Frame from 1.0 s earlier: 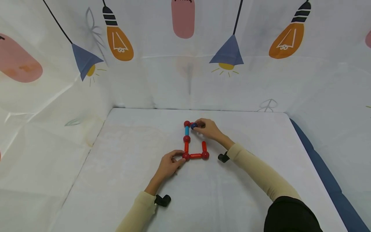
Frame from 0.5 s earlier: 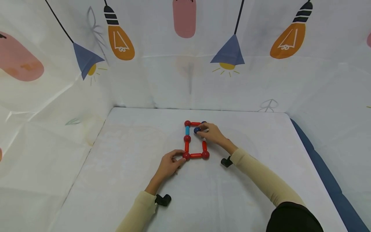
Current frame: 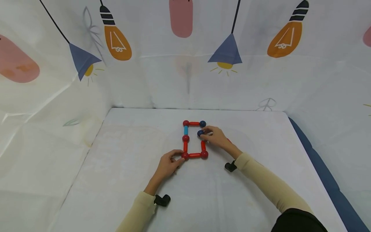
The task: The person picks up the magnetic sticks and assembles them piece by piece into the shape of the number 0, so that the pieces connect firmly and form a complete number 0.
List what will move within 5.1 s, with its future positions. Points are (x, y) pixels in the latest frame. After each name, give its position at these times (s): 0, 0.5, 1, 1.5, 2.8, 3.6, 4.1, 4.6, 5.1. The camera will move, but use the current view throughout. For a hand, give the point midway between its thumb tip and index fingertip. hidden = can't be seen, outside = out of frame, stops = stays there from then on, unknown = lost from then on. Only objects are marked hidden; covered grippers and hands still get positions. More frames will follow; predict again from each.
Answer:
right hand: (202, 134) (203, 134) (206, 136) (207, 139) (206, 139) (225, 138) (234, 142) (228, 143) (225, 144)

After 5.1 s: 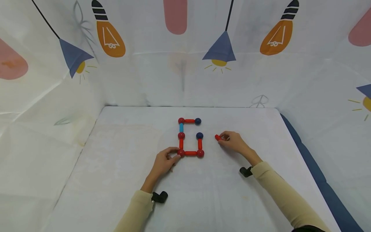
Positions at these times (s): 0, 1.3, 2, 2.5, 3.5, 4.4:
red magnetic stick: (220, 139) (209, 131) (201, 127) (199, 127) stops
right hand: (220, 140) (210, 130) (202, 126) (202, 126) stops

